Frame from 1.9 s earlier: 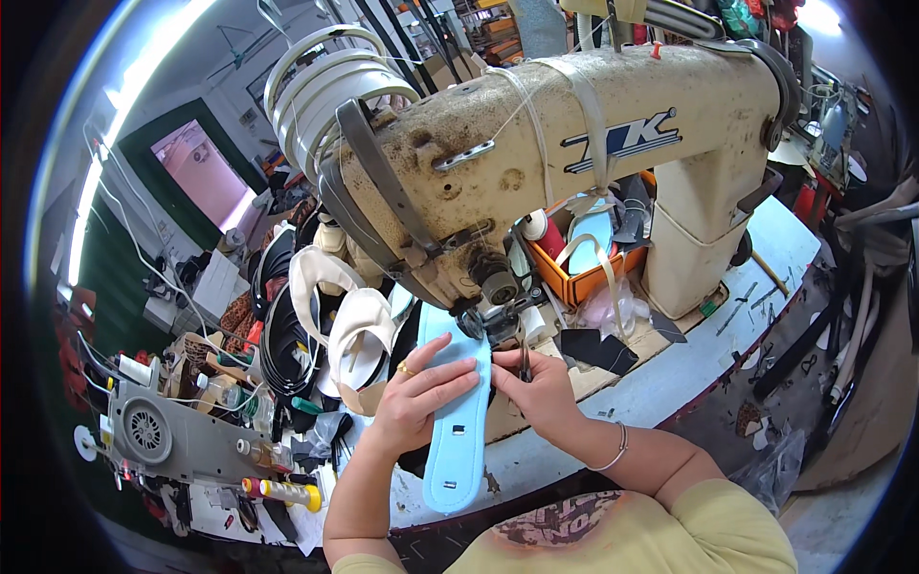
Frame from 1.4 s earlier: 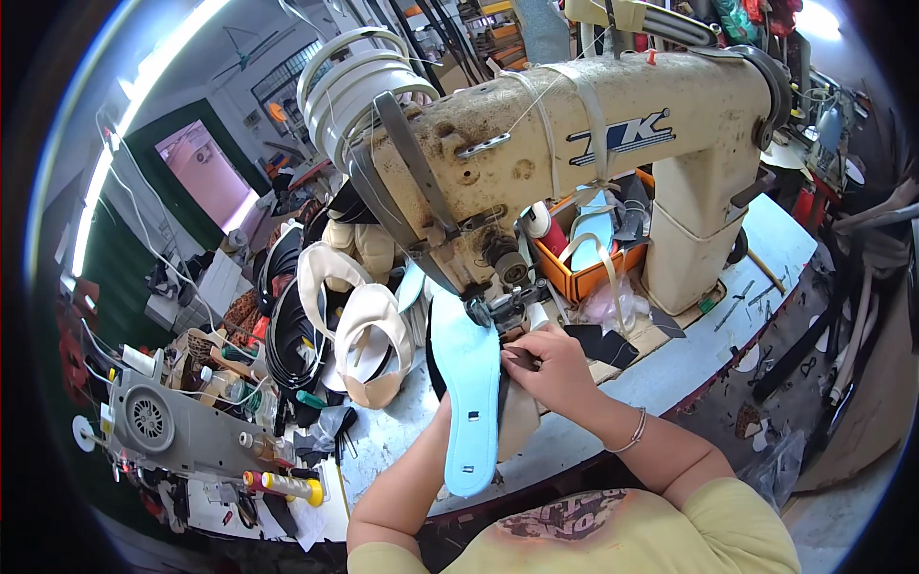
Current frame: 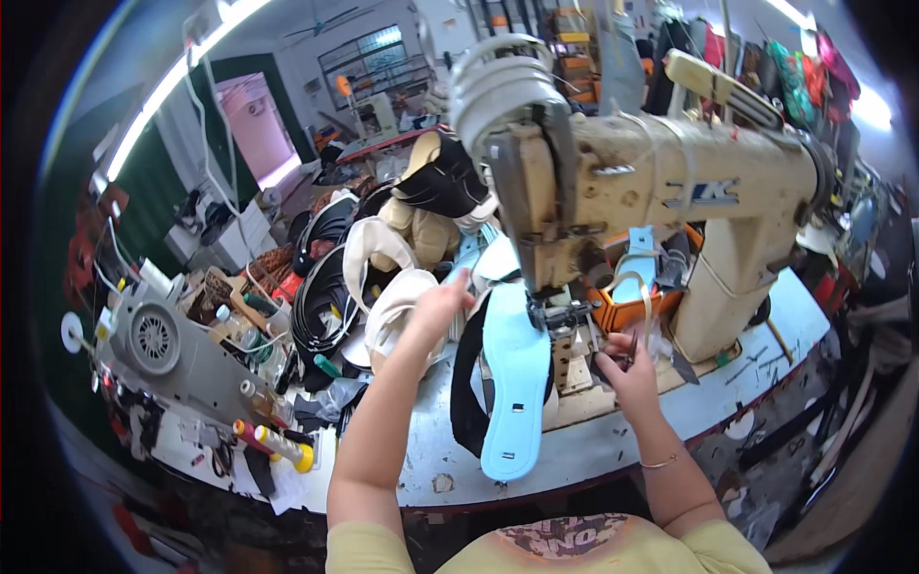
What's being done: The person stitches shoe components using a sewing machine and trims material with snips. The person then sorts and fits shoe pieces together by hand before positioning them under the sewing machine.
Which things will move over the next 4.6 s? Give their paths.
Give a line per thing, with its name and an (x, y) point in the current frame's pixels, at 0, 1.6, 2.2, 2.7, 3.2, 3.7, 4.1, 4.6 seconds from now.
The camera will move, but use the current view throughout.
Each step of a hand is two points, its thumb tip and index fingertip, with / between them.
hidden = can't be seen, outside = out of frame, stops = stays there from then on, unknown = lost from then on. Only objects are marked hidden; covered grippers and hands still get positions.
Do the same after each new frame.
light blue insole with beige upper: (495, 260) (556, 246) (542, 245) (562, 244) (529, 264) stops
left hand: (467, 280)/(468, 303) (568, 299)/(564, 297) (570, 304)/(565, 301) (556, 292)/(555, 295) (549, 277)/(552, 282) (546, 279)/(551, 285) (506, 271)/(519, 283) (512, 306)/(509, 297)
right hand: (602, 358)/(611, 339) (585, 272)/(601, 273) (568, 279)/(578, 285) (608, 257)/(606, 264) (579, 281)/(583, 276) (577, 285)/(578, 271) (577, 263)/(581, 258) (597, 280)/(611, 282)

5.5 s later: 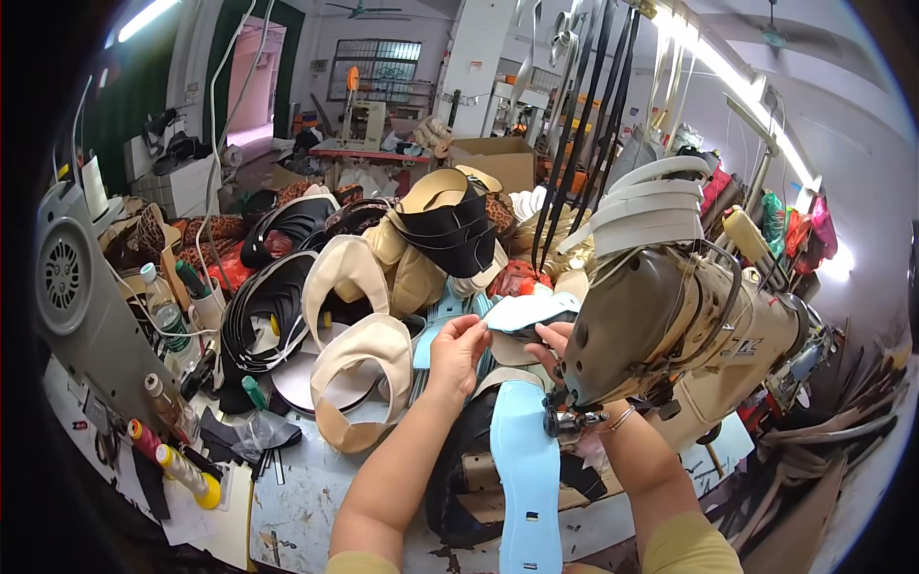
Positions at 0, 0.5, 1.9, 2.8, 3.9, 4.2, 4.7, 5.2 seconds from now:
light blue insole with black and beige upper: (527, 474) (527, 474) (527, 474) (527, 474) (531, 474) (549, 479) (574, 471) (560, 470)
dark metal thread snips: hidden hidden hidden (585, 404) (481, 498) (484, 517) (499, 498) (497, 493)
light blue insole with beige upper: (530, 313) (530, 312) (530, 317) (511, 344) hidden hidden hidden hidden
left hand: (482, 322)/(474, 318) (485, 326)/(478, 322) (483, 331)/(477, 327) (438, 364)/(438, 354) (421, 484)/(466, 468) (428, 510)/(474, 497) (444, 499)/(487, 485) (427, 497)/(468, 497)
right hand: (531, 344)/(542, 320) (523, 347)/(533, 326) (523, 349)/(537, 332) (577, 399)/(581, 398) (448, 506)/(454, 515) (459, 519)/(457, 510) (473, 501)/(473, 496) (465, 508)/(458, 489)

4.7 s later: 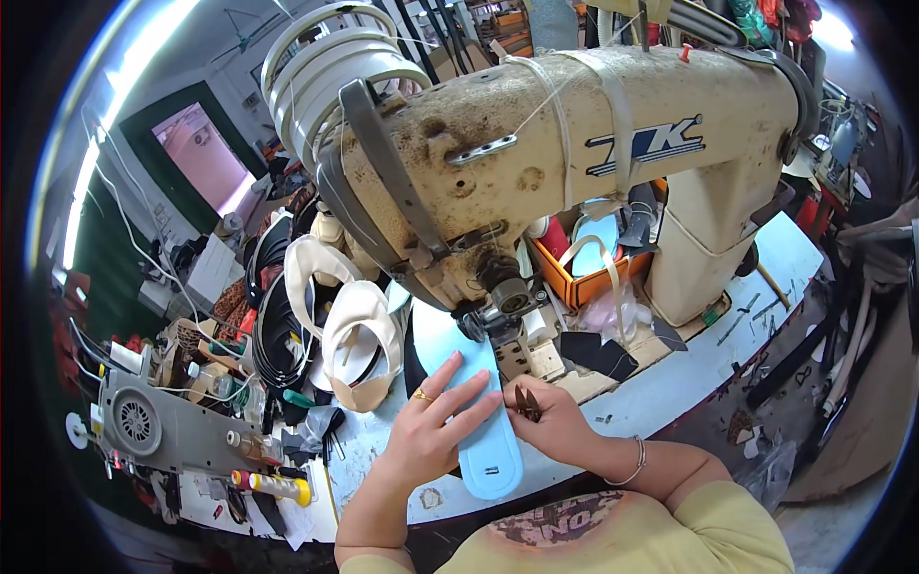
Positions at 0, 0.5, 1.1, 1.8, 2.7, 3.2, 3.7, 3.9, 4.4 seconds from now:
light blue insole with black and beige upper: (468, 390) (465, 388) (461, 366) (458, 358) (467, 367) (467, 364) (462, 357) (459, 351) (454, 345)
dark metal thread snips: (527, 405) (528, 399) (522, 366) (523, 357) (544, 383) (541, 389) (546, 392) (538, 378) (534, 360)
left hand: (471, 424)/(497, 399) (457, 427)/(487, 416) (449, 399)/(481, 386) (425, 403)/(417, 390) (463, 408)/(488, 387) (462, 411)/(492, 389) (465, 415)/(494, 390) (461, 400)/(490, 376) (450, 387)/(486, 365)
right hand: (501, 416)/(501, 411) (499, 425)/(488, 408) (488, 387)/(475, 373) (488, 368)/(474, 358) (508, 407)/(501, 384) (507, 405)/(497, 391) (512, 412)/(501, 398) (502, 396)/(492, 385) (501, 376)/(488, 362)

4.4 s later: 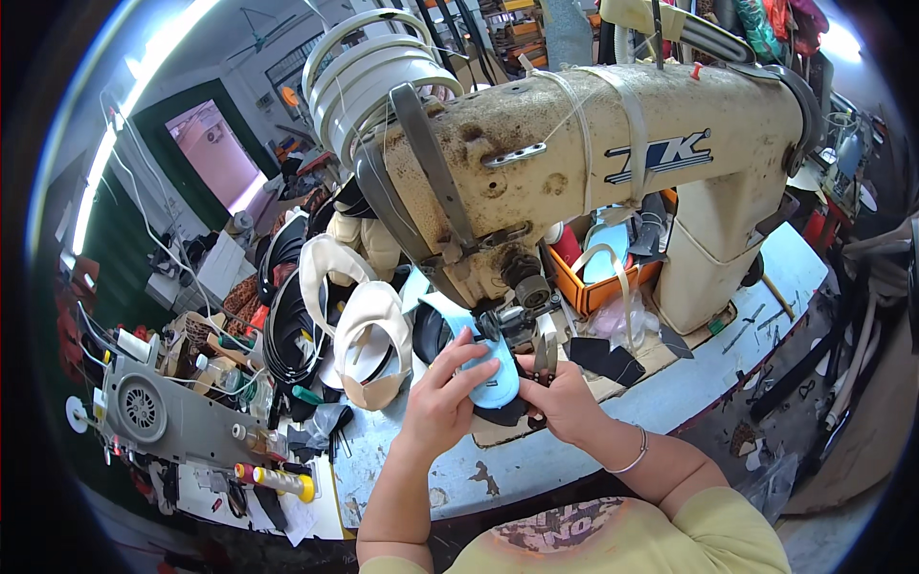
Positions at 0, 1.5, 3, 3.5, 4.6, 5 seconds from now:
dark metal thread snips: (544, 366) (536, 357) (549, 409) (536, 409) (532, 375) (532, 370)
left hand: (460, 389)/(497, 369) (442, 407)/(436, 395) (469, 378)/(490, 363) (458, 366)/(485, 360) (461, 366)/(484, 350) (467, 375)/(490, 352)
right hand: (511, 380)/(499, 366) (503, 365)/(495, 361) (516, 415)/(533, 414) (506, 414)/(521, 412) (502, 384)/(497, 379) (499, 379)/(492, 372)

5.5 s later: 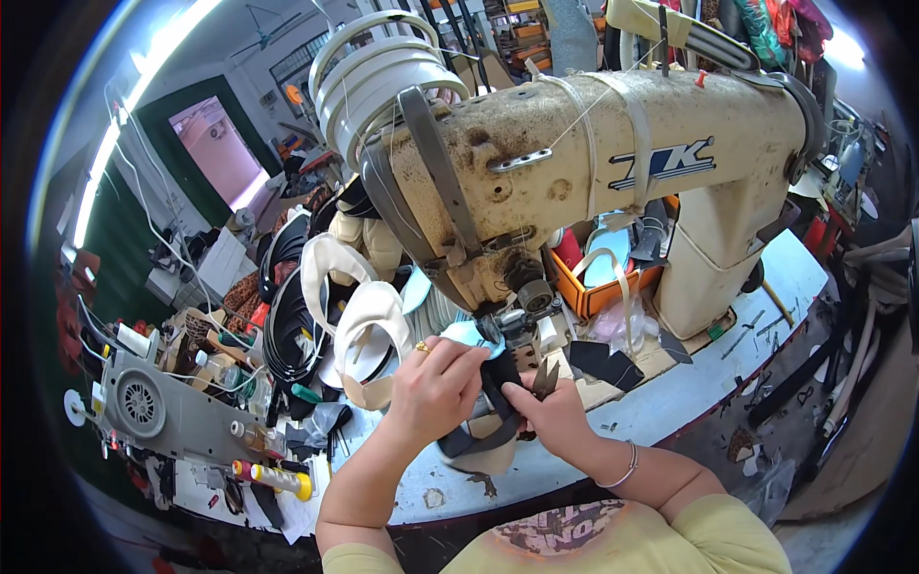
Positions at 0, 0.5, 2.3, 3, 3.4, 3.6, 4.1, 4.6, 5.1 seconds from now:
light blue insole with black and beige upper: (471, 367) (466, 369) (467, 393) (466, 402) (469, 411) (473, 411) (477, 410) stops
dark metal thread snips: (543, 385) (533, 373) (544, 378) (541, 373) (542, 366) (542, 372) (543, 363) stops
left hand: (471, 367)/(483, 352) (474, 371)/(489, 357) (451, 376)/(474, 354) (455, 409)/(474, 387) (477, 412)/(492, 387) (484, 413)/(496, 388) (498, 407)/(495, 381) (499, 404)/(497, 376) (507, 390)/(501, 380)
right hand: (505, 390)/(499, 395) (497, 379)/(492, 388) (513, 379)/(509, 377) (508, 376)/(500, 377) (506, 370)/(498, 369) (507, 379)/(500, 372) (509, 368)/(500, 365) (505, 362)/(497, 357) (508, 368)/(505, 366)

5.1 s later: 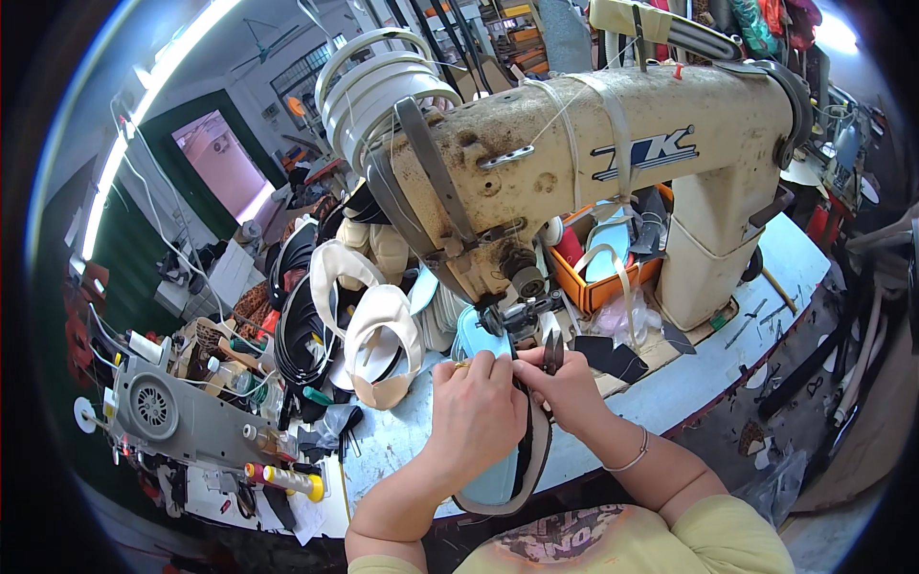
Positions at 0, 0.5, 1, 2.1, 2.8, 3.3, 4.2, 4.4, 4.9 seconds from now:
light blue insole with black and beige upper: (490, 405) (496, 405) (508, 396) (505, 370) (490, 416) (507, 409) (493, 398) (489, 399) (481, 393)
dark metal thread snips: (553, 357) (549, 364) (552, 366) (557, 353) (551, 403) (557, 390) (555, 388) (557, 399) (548, 385)
left hand: (513, 386)/(507, 377) (522, 385)/(518, 363) (500, 395)/(516, 386) (495, 420)/(486, 401) (484, 408)/(491, 386) (499, 415)/(508, 381) (487, 442)/(514, 426) (476, 447)/(506, 424) (472, 430)/(490, 408)
right hand: (515, 366)/(511, 365) (513, 375)/(506, 366) (523, 372)/(522, 367) (532, 360)/(536, 362) (517, 409)/(511, 411) (522, 405)/(513, 398) (520, 396)/(511, 389) (523, 404)/(514, 400) (515, 392)/(500, 382)

